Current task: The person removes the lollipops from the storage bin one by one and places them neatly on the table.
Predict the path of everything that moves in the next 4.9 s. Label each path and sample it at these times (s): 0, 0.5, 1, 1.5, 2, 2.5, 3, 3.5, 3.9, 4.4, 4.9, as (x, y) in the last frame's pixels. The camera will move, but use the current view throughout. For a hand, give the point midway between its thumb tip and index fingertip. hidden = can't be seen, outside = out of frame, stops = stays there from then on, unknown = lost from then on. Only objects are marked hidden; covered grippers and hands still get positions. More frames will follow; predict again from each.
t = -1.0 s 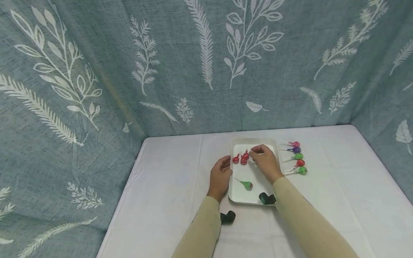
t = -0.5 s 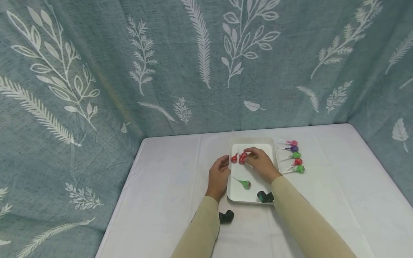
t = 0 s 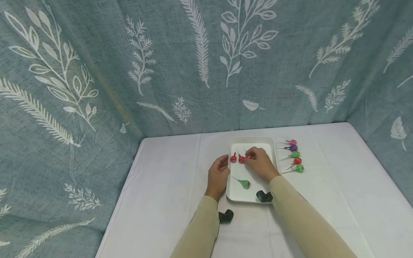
red lollipop: (248, 157) (250, 153) (251, 151) (257, 148) (264, 151) (274, 153) (287, 157) (299, 162) (305, 167) (301, 174) (301, 174)
right hand: (237, 156) (240, 153) (240, 150) (246, 146) (255, 148) (265, 151) (277, 154) (289, 159) (293, 164) (291, 170) (291, 171)

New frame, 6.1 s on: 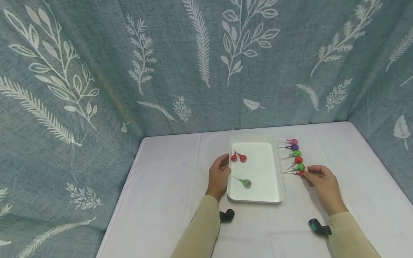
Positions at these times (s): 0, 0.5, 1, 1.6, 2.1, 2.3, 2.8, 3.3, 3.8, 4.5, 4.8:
right hand: (294, 168) (296, 167) (294, 163) (280, 163) (266, 166) (260, 168) (247, 173) (239, 179) (237, 181) (235, 185) (236, 187)

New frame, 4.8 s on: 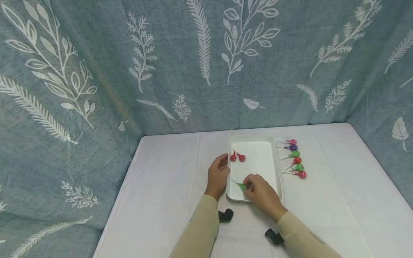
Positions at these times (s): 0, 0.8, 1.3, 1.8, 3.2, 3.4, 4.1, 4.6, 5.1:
green lollipop: (243, 187) (244, 188) (249, 184) (253, 182) (276, 172) (280, 172) (297, 174) (304, 175) (305, 178)
right hand: (235, 187) (236, 187) (239, 184) (242, 181) (264, 171) (268, 171) (284, 172) (291, 174) (294, 176)

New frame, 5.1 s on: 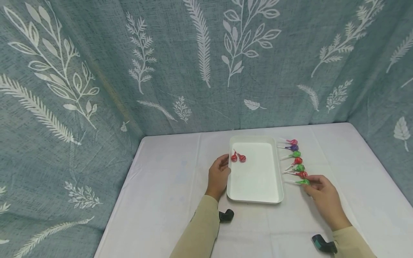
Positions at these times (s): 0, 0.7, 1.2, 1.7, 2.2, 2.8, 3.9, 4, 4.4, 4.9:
right hand: (293, 179) (294, 179) (294, 179) (296, 177) (296, 171) (284, 164) (253, 156) (251, 156) (245, 154) (240, 148)

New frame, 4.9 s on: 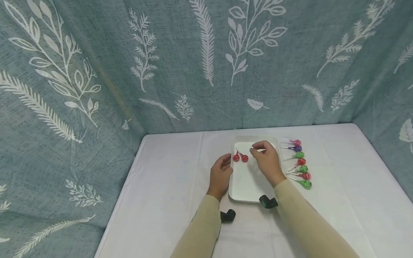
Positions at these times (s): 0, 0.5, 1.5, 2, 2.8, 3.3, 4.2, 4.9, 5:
red lollipop: (245, 158) (245, 158) (242, 160) (244, 158) (250, 151) (256, 153) (271, 164) (282, 170) (283, 171)
right hand: (243, 147) (242, 147) (233, 160) (234, 158) (240, 151) (245, 152) (259, 162) (272, 169) (273, 170)

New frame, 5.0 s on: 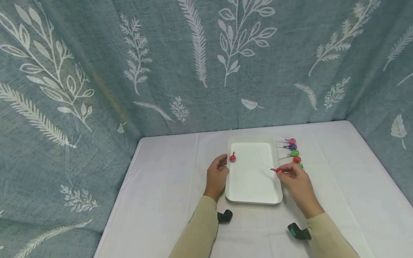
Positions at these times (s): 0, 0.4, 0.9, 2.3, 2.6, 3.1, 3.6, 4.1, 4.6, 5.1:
red lollipop: (278, 171) (285, 174) (298, 174) (298, 187) stops
right hand: (268, 169) (274, 172) (287, 172) (290, 184) (290, 184) (292, 183) (292, 178) (277, 172) (263, 169) (256, 164)

